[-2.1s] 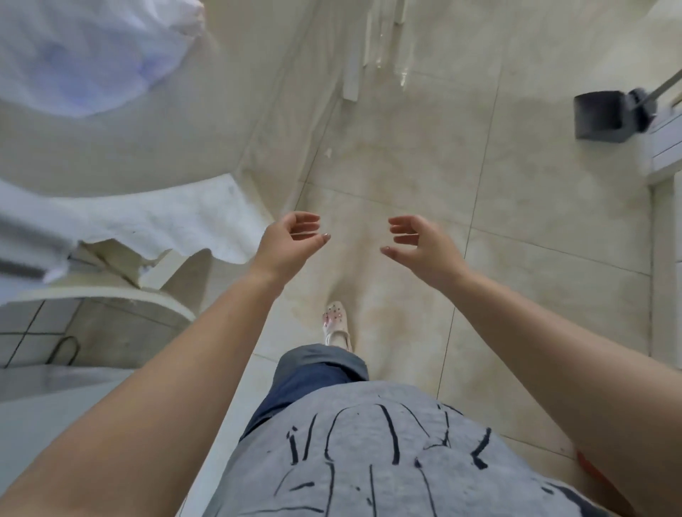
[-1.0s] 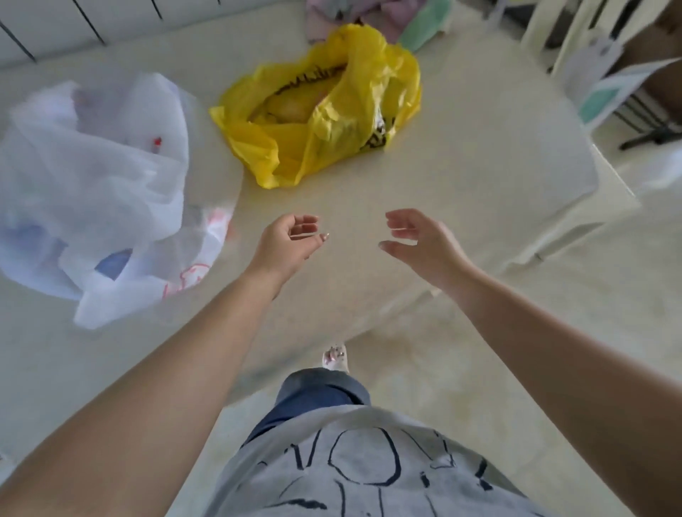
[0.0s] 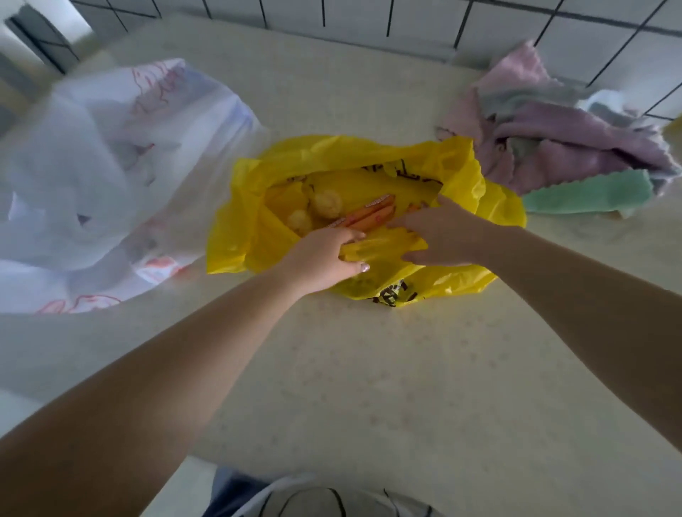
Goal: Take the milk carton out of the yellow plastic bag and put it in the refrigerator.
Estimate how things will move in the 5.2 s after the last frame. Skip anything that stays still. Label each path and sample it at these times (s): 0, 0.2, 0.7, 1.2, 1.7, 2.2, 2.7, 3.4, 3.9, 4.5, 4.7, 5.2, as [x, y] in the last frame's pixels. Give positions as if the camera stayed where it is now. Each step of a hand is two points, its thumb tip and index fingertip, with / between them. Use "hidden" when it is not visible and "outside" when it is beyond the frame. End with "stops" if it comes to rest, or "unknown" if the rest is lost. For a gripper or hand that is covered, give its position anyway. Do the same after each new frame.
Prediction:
yellow plastic bag: [362, 219] [357, 220] [370, 222] [373, 230] [373, 230] [373, 230] [373, 230] [373, 230] hidden hidden hidden hidden
white milk carton: hidden [364, 254] [364, 254] [382, 268] [369, 249] [341, 205] [172, 241] outside outside outside outside outside
white milk carton: hidden [449, 229] [449, 229] [450, 226] [424, 224] [413, 180] [205, 213] outside outside outside outside outside
left hand: [368, 262]/[365, 230] [376, 283]/[383, 266] [394, 269]/[394, 257] [363, 271]/[379, 245] [371, 266]/[393, 207] [351, 215]/[333, 191] [178, 245]/[150, 219] outside outside outside outside outside
right hand: [402, 255]/[383, 220] [424, 265]/[409, 247] [454, 241]/[469, 240] [438, 239]/[461, 222] [406, 240]/[412, 207] [396, 181]/[407, 152] [232, 174]/[253, 138] outside outside outside outside outside

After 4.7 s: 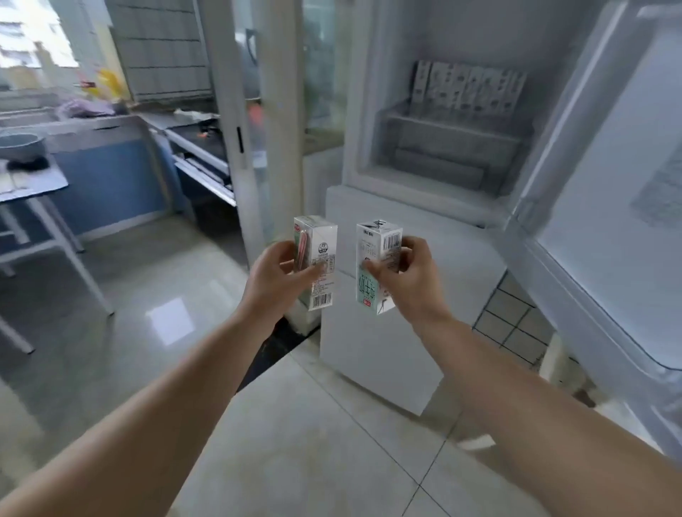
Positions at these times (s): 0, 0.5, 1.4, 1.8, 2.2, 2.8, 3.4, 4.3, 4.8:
white milk carton: [315, 262] [393, 131] [480, 93] [493, 100] [495, 101] [500, 104] [504, 103] [509, 105] [512, 102]
white milk carton: [378, 267] [428, 138] [499, 82] [512, 88] [510, 87] [523, 85] [525, 79] [527, 79] [526, 61]
left hand: [322, 266]/[309, 250] [396, 136]/[393, 119] [479, 94]/[482, 84] [494, 99]/[495, 90] [493, 104]/[494, 91] [497, 106]/[496, 93] [503, 104]/[502, 92] [507, 106]/[505, 93] [510, 104]/[509, 92]
right hand: [363, 261]/[390, 244] [420, 142]/[445, 130] [501, 89]/[524, 78] [510, 95]/[531, 85] [505, 108]/[524, 92] [520, 105]/[532, 100] [513, 97]/[530, 92] [519, 108]/[517, 112] [519, 98]/[520, 93]

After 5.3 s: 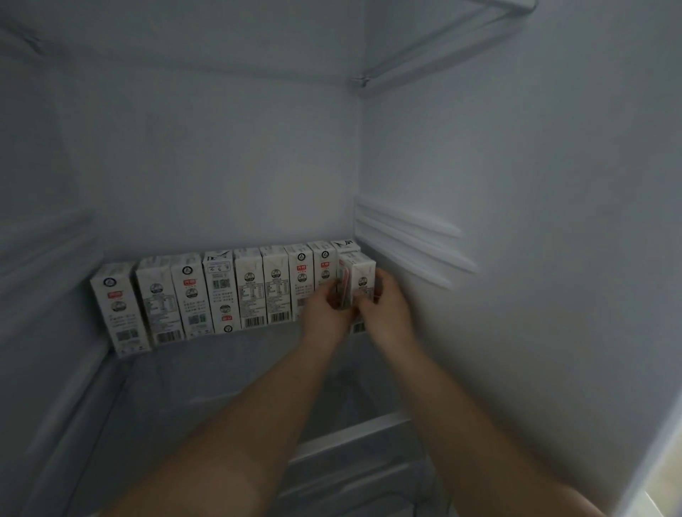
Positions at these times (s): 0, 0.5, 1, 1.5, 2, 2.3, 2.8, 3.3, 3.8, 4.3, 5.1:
left hand: [361, 305]/[352, 281] [366, 298]/[359, 282] [328, 318]/[319, 298] outside unknown
right hand: [358, 292]/[362, 271] [357, 290]/[365, 268] [360, 312]/[358, 295] outside unknown

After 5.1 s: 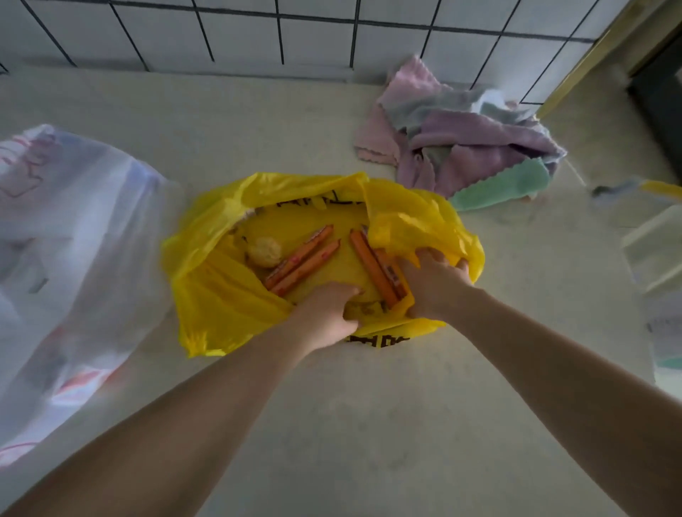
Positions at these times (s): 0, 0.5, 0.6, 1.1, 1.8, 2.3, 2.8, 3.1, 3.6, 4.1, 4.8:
yellow plastic bag: [320, 261] [336, 253] [333, 250] [328, 254] [331, 253] [331, 253] [331, 253] [331, 253] [331, 253] [331, 253] hidden
white milk carton: hidden [408, 224] [406, 223] [390, 222] [317, 202] [318, 208] [325, 198] [334, 192] [241, 263] outside hidden
white milk carton: hidden hidden hidden hidden [254, 202] [279, 224] [273, 199] [248, 185] [109, 277] outside hidden
left hand: [363, 317]/[364, 283] [362, 258]/[359, 236] [349, 239]/[343, 218] [275, 222]/[282, 201] [257, 211]/[246, 173] [278, 232]/[288, 200] [279, 213]/[266, 181] [260, 191]/[228, 142] [71, 295]/[75, 290] outside unknown
right hand: [403, 309]/[393, 255] [416, 239]/[431, 179] [414, 235]/[418, 182] [388, 231]/[380, 201] [311, 210]/[303, 171] [313, 217]/[303, 179] [321, 209]/[313, 165] [326, 204]/[324, 152] [213, 283]/[206, 202] outside unknown

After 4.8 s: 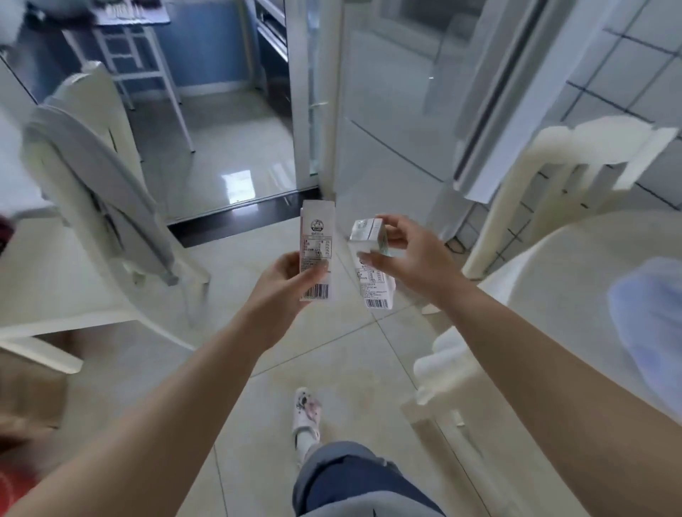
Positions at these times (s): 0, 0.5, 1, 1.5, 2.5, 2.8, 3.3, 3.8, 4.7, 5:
white milk carton: [372, 263] [314, 142] [338, 76] outside outside outside outside outside outside outside
white milk carton: [317, 249] [273, 136] [320, 78] outside outside outside outside outside outside outside
left hand: [323, 265]/[323, 257] [275, 129]/[277, 123] [314, 59]/[318, 63] outside outside outside outside outside outside outside
right hand: [359, 259]/[372, 221] [304, 129]/[319, 113] [333, 64]/[347, 45] outside outside outside outside outside outside outside

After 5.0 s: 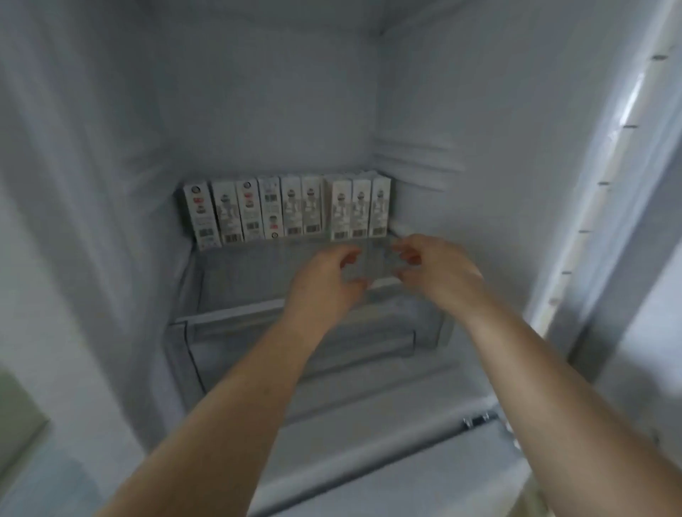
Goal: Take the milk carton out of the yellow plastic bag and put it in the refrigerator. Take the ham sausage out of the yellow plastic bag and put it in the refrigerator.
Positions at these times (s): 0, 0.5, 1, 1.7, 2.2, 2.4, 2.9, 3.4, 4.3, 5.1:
left hand: [371, 280]/[361, 249] outside unknown
right hand: [395, 273]/[391, 249] outside unknown

